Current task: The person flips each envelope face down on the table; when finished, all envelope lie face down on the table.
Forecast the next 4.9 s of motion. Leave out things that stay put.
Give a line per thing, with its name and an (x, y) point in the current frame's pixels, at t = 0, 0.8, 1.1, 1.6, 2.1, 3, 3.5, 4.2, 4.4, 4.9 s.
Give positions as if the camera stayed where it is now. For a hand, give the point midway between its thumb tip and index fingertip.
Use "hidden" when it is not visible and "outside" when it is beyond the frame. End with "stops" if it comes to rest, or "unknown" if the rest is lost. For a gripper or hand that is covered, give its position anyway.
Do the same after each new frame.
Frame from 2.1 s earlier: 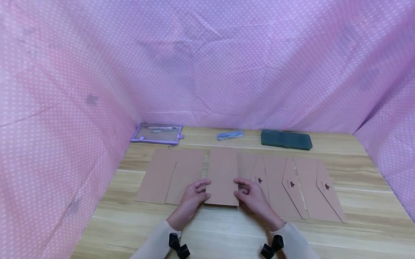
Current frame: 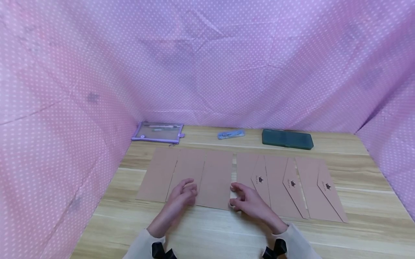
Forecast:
brown paper envelope: (252, 180) (252, 180) (252, 180) (252, 180) (252, 180) (253, 179) (254, 178) (257, 177) (261, 177) (266, 176)
left hand: (192, 189) (218, 173) (229, 176) (234, 178) (235, 178) (229, 173) (228, 172) (234, 167) (238, 166) (242, 163)
right hand: (230, 194) (259, 180) (265, 179) (261, 188) (260, 192) (260, 190) (255, 183) (261, 176) (263, 174) (265, 173)

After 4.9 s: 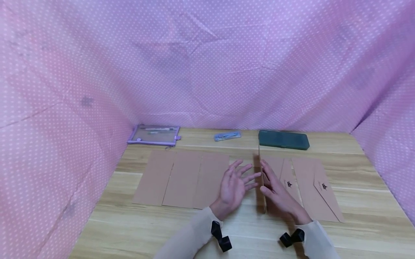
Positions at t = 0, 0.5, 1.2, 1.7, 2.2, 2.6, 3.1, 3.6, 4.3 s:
brown paper envelope: (262, 177) (264, 176) (268, 176) (271, 178) (272, 179) (272, 177) (269, 175) (260, 176) (250, 180)
left hand: (237, 165) (242, 167) (245, 175) (244, 175) (247, 178) (252, 186) (254, 193) (247, 196) (237, 200)
right hand: (261, 174) (263, 174) (271, 173) (277, 174) (276, 175) (279, 174) (277, 173) (271, 178) (267, 195)

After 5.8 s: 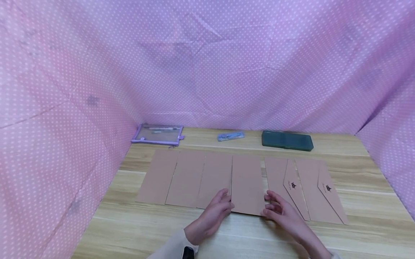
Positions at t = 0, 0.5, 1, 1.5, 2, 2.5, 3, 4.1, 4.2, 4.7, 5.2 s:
left hand: (230, 200) (230, 199) (227, 194) (241, 185) (262, 182) (269, 182) unknown
right hand: (265, 203) (266, 203) (272, 204) (296, 192) (304, 184) (301, 183) (298, 186) (298, 195) (297, 195) (298, 193) (294, 192)

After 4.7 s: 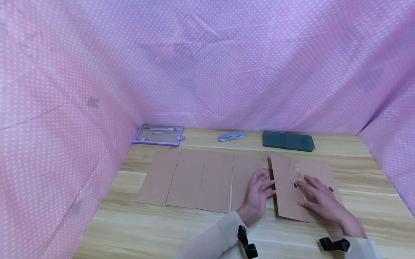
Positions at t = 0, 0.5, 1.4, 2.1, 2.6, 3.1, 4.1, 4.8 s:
brown paper envelope: (288, 186) (288, 185) (293, 183) (302, 182) (305, 182) (311, 183) (315, 182) (311, 178)
left hand: (267, 178) (267, 175) (275, 172) (288, 174) (293, 179) (296, 187) (296, 191) (298, 195)
right hand: (298, 194) (295, 193) (300, 178) (307, 176) (309, 177) (320, 176) (323, 180) (319, 177)

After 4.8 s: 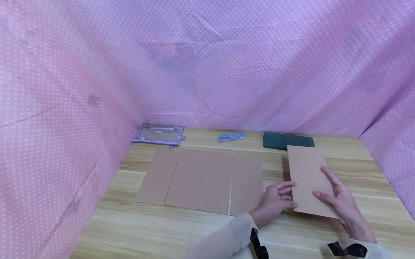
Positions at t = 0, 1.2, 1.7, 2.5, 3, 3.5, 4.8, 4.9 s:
brown paper envelope: (312, 181) (285, 188) (286, 190) (284, 191) stops
left hand: (298, 197) (275, 203) (276, 204) (276, 206) (275, 206) (294, 202) (322, 198) (322, 198)
right hand: (320, 179) (303, 206) (305, 210) (301, 210) (299, 213) (317, 202) (335, 194) (334, 193)

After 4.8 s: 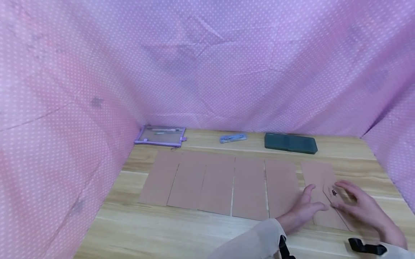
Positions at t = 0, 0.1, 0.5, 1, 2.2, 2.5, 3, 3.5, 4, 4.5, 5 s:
brown paper envelope: (325, 194) (325, 194) (325, 194) (325, 194) (325, 193) (327, 192) (329, 192) (330, 193) (333, 194) stops
left hand: (324, 199) (324, 198) (323, 197) (323, 197) (306, 182) (306, 180) (312, 180) (315, 181) (320, 186) (316, 194) (316, 195)
right hand: (337, 194) (336, 193) (337, 196) (338, 197) (335, 197) (332, 193) (333, 186) (337, 183) (336, 186) (342, 186) (340, 185)

